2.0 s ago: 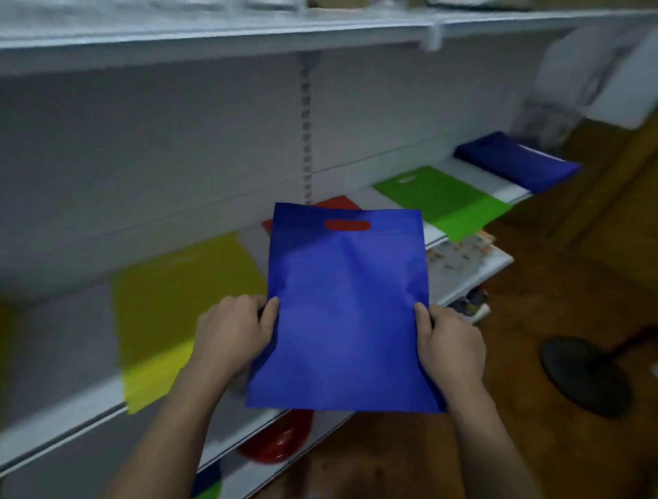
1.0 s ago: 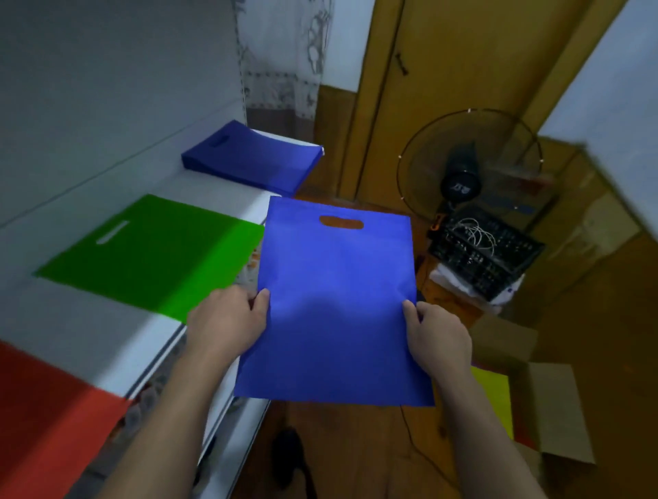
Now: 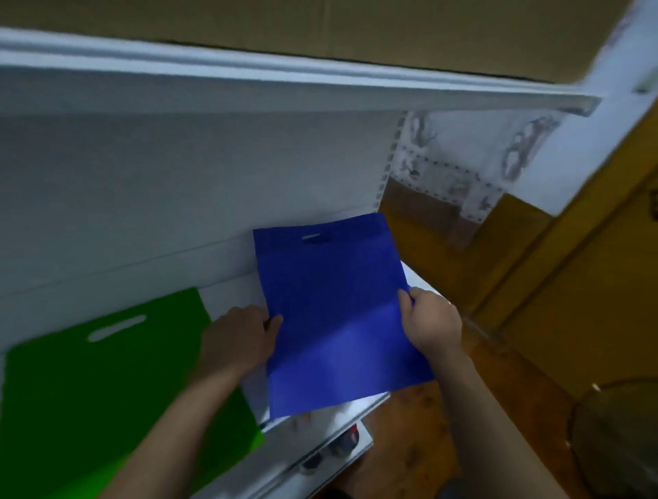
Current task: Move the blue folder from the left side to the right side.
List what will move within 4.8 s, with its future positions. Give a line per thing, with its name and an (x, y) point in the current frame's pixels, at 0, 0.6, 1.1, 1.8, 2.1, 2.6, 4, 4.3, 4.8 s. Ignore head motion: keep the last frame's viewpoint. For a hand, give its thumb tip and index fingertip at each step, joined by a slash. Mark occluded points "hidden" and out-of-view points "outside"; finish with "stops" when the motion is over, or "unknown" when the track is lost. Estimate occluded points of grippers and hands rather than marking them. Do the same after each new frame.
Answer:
blue flat bag with cut-out handle: (337, 312) (354, 298) (346, 293) stops
left hand: (281, 311)/(258, 336) (317, 304)/(298, 326) (287, 310)/(273, 335) unknown
right hand: (404, 288)/(411, 312) (385, 267)/(389, 268) (361, 263)/(366, 241) outside unknown

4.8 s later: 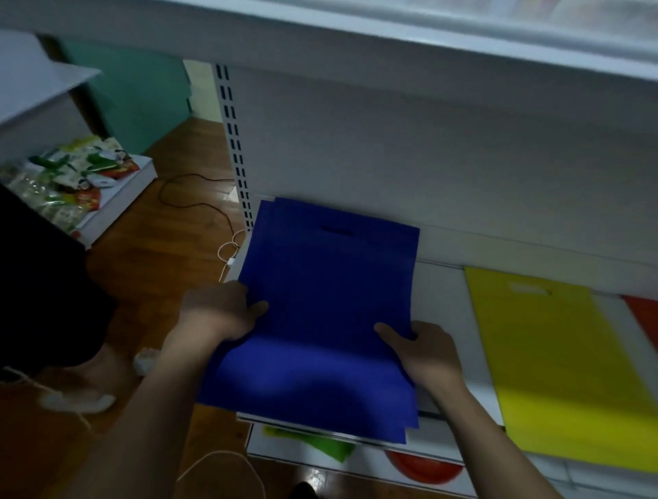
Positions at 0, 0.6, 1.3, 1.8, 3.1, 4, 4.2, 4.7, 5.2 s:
blue flat bag with cut-out handle: (331, 309) (381, 321) outside outside outside outside outside stops
left hand: (267, 300)/(243, 310) (296, 296)/(281, 305) outside outside outside outside outside outside outside
right hand: (377, 322)/(387, 343) (456, 323)/(466, 353) outside outside outside outside outside outside outside

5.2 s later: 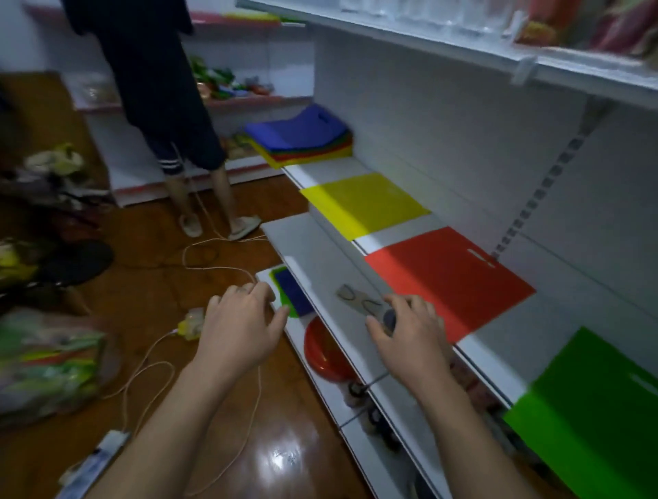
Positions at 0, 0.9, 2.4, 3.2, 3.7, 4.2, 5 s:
blue flat bag with cut-out handle: (298, 130) (298, 130) (301, 147) (319, 171) (301, 276) (306, 444) outside
left hand: (290, 300)/(276, 295) (229, 175)/(222, 175) (285, 128)/(274, 130) (307, 152)/(296, 156) (327, 237)/(323, 245) (369, 378)/(368, 371) outside
right hand: (369, 318)/(383, 304) (268, 173)/(280, 168) (306, 142)/(306, 156) (336, 184)/(332, 202) (290, 344)/(271, 350) outside outside

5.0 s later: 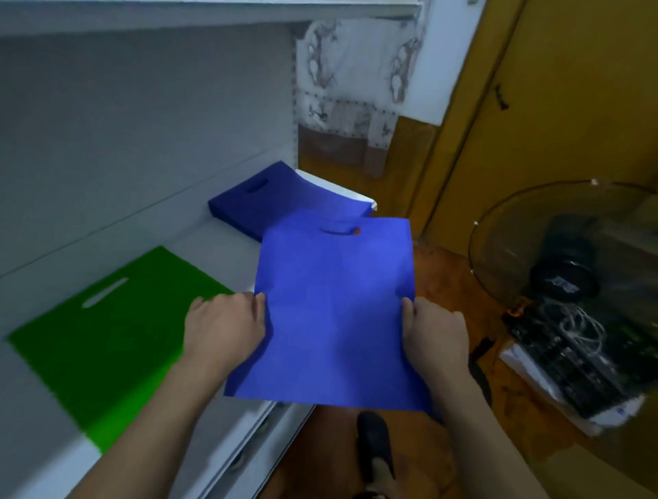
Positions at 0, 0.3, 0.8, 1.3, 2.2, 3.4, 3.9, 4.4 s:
blue flat bag with cut-out handle: (334, 311) (315, 226) (300, 216) (299, 218) (295, 209) stops
left hand: (263, 291)/(247, 309) (260, 225)/(253, 250) (270, 227)/(264, 251) (265, 227)/(259, 246) (213, 287)/(203, 312) unknown
right hand: (406, 296)/(408, 323) (363, 200)/(371, 216) (319, 181)/(329, 190) (321, 186)/(326, 191) (246, 236)/(238, 224) unknown

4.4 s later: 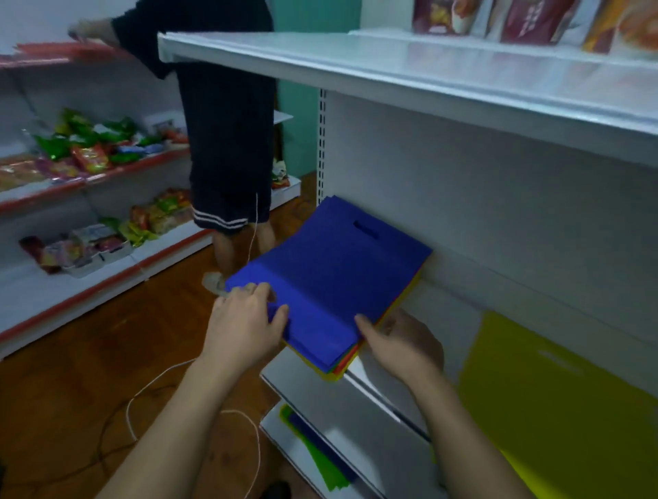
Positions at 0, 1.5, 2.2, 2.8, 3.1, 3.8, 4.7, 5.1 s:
blue flat bag with cut-out handle: (331, 278) (401, 314) outside hidden hidden hidden hidden hidden
left hand: (289, 301)/(273, 297) (349, 266)/(323, 279) outside unknown
right hand: (359, 312)/(382, 327) (477, 339)/(477, 373) unknown

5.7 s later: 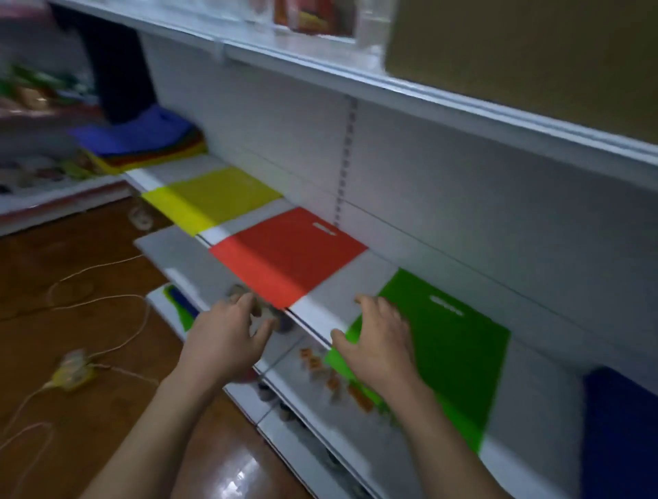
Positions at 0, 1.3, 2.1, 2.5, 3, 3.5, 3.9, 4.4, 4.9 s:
blue flat bag with cut-out handle: (136, 132) (136, 132) (136, 132) (133, 137) (137, 142) (139, 144) (156, 179) (111, 317) (105, 493)
left hand: (276, 313)/(260, 312) (55, 189)/(49, 192) (91, 120)/(91, 118) (105, 125)/(98, 125) (121, 128)/(115, 133) (125, 127)/(112, 135) (145, 148)/(135, 160) (151, 254)/(147, 259) (196, 387)/(209, 382)
right hand: (333, 329)/(354, 297) (101, 187)/(118, 180) (134, 131)/(153, 151) (142, 145)/(144, 155) (145, 143)/(144, 155) (155, 142)/(153, 156) (160, 190)/(157, 210) (55, 391)/(34, 409) outside

